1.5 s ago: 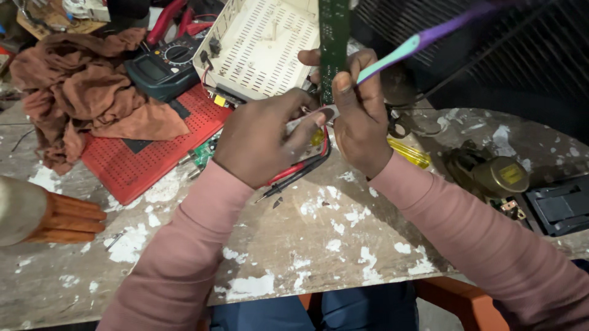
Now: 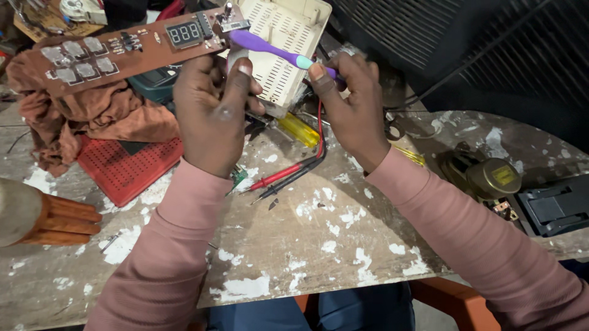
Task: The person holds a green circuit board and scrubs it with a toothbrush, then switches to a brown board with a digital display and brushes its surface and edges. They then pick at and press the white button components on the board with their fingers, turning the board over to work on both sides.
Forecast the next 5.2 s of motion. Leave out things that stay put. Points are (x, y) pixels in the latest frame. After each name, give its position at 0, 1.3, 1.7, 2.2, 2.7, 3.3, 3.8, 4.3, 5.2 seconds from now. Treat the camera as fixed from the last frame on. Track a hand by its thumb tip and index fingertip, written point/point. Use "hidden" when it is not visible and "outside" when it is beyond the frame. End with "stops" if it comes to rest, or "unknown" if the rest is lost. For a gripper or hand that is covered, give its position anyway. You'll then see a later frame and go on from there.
brown and green circuit board with digital display: (138, 52) (141, 54) (142, 55) (143, 67) (125, 62) (114, 55) (227, 47) (267, 61) (275, 62)
purple and teal toothbrush: (287, 57) (290, 56) (288, 62) (287, 70) (285, 81) (288, 87) (372, 27) (361, 34) (370, 35)
left hand: (245, 64)/(246, 51) (242, 62)/(243, 51) (236, 64)/(239, 38) (220, 47)/(242, 59) (213, 45)/(235, 48) (195, 42)/(221, 55) (294, 111)/(295, 124) (315, 135)/(295, 142) (257, 69)/(239, 71)
right hand: (310, 69)/(324, 80) (310, 64)/(327, 77) (306, 67)/(326, 78) (303, 72)/(328, 85) (302, 82)/(328, 91) (303, 79)/(333, 86) (340, 54)/(337, 56) (315, 110)/(335, 89) (311, 109)/(341, 82)

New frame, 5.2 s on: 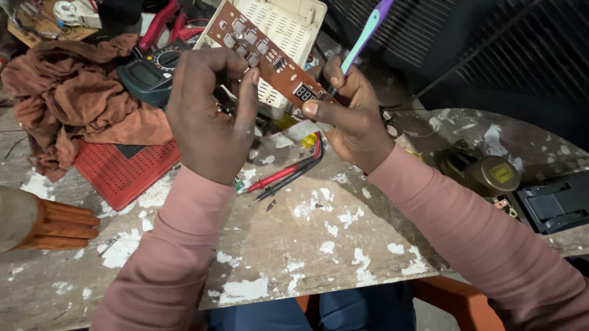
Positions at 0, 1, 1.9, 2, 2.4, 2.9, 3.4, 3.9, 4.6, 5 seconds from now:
brown and green circuit board with digital display: (271, 63) (286, 81) (298, 99) (293, 92) (255, 79) (225, 85) (241, 84) (299, 108) (286, 96) (285, 91)
purple and teal toothbrush: (364, 35) (346, 33) (329, 33) (326, 34) (312, 40) (316, 163) (316, 177) stops
left hand: (253, 70)/(235, 73) (259, 76)/(252, 70) (277, 86)/(268, 76) (266, 78)/(257, 73) (230, 65)/(211, 56) (200, 52)/(185, 48) (224, 57)/(209, 51) (282, 92)/(275, 81) (282, 104)/(284, 69) (295, 118)/(268, 53)
right hand: (308, 109)/(338, 82) (336, 90)/(325, 84) (322, 76)/(303, 88) (322, 63)/(310, 81) (332, 68)/(322, 60) (336, 178)/(325, 165) (327, 177)/(330, 164) (303, 107)/(294, 80) (304, 101)/(316, 82) (303, 99)/(306, 82)

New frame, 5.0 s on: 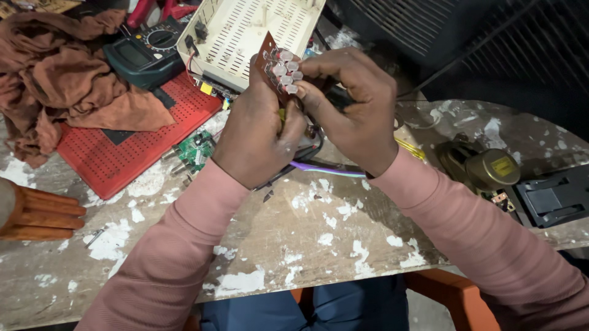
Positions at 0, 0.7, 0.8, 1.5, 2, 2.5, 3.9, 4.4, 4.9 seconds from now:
brown and green circuit board with digital display: (283, 78) (287, 80) (290, 80) (289, 78) (298, 87) (296, 87) (276, 72) (287, 82) (287, 78)
left hand: (293, 107)/(266, 37) (296, 108)/(275, 52) (300, 109)/(280, 61) (298, 105)/(284, 71) (307, 113)/(289, 81) (306, 108)/(286, 83) (290, 103)/(274, 49) (300, 105)/(287, 58) (301, 101)/(287, 61)
right hand: (302, 86)/(306, 69) (310, 89)/(312, 82) (310, 88)/(315, 82) (307, 86)/(316, 81) (313, 86)/(316, 83) (312, 83)/(315, 77) (300, 93)/(301, 79) (301, 96)/(308, 90) (302, 91)/(307, 87)

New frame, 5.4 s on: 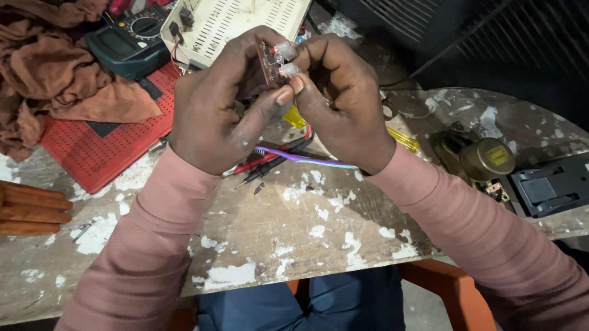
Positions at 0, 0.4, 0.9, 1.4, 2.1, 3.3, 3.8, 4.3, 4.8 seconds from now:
brown and green circuit board with digital display: (276, 66) (258, 50) (260, 51) (256, 50) (261, 50) (280, 64) stops
left hand: (290, 89)/(272, 47) (274, 78)/(257, 31) (269, 76)/(253, 30) (274, 73)/(252, 24) (275, 77)/(247, 33) (290, 82)/(262, 35) (286, 86)/(262, 37) (291, 85)/(266, 35) (287, 84)/(268, 32)
right hand: (291, 77)/(297, 76) (294, 75)/(291, 65) (300, 71)/(295, 54) (288, 87)/(291, 53) (290, 84)/(295, 59) (299, 72)/(305, 64) (298, 72)/(305, 66) (304, 75)/(306, 58) (297, 73)/(308, 53)

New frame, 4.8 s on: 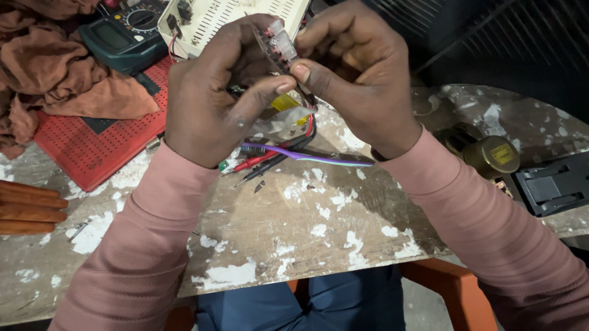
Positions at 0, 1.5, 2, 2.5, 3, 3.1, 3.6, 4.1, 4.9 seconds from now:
brown and green circuit board with digital display: (280, 55) (282, 59) (281, 57) (281, 56) (278, 55) (279, 56) (282, 54) (274, 55) (238, 46)
left hand: (289, 80)/(269, 25) (288, 78)/(268, 24) (287, 79)/(268, 28) (289, 78)/(269, 27) (286, 79)/(268, 22) (288, 79)/(269, 23) (292, 82)/(267, 39) (285, 81)/(269, 39) (224, 38)/(233, 13)
right hand: (299, 69)/(310, 47) (301, 63)/(309, 69) (301, 63)/(304, 68) (304, 61)/(303, 69) (299, 72)/(300, 76) (298, 72)/(297, 75) (295, 68)/(300, 70) (290, 79)/(300, 73) outside

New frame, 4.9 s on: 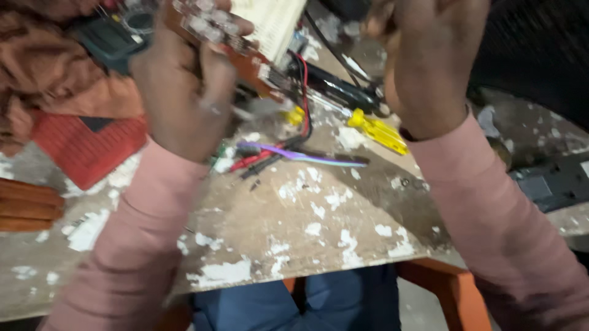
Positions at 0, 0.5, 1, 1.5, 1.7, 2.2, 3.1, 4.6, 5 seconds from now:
brown and green circuit board with digital display: (235, 46) (254, 62) (248, 54) (247, 40) (256, 43) (253, 44) (270, 55) stops
small translucent white button cap: hidden (280, 64) (281, 86) (282, 107) (288, 144) (285, 168) (281, 208) hidden hidden
left hand: (221, 38)/(230, 13) (231, 59)/(246, 25) (225, 56)/(242, 14) (230, 39)/(238, 5) (236, 32)/(235, 11) (230, 32)/(227, 15) (267, 63)/(257, 15) (260, 54)/(248, 33) (259, 54)/(242, 24)
right hand: outside/(349, 1) (286, 71)/(280, 55) (289, 77)/(277, 71) (284, 118)/(286, 100) (289, 153)/(291, 140) (299, 213)/(288, 204) (314, 109)/(327, 112) (289, 217)/(281, 205) (289, 207)/(281, 196)

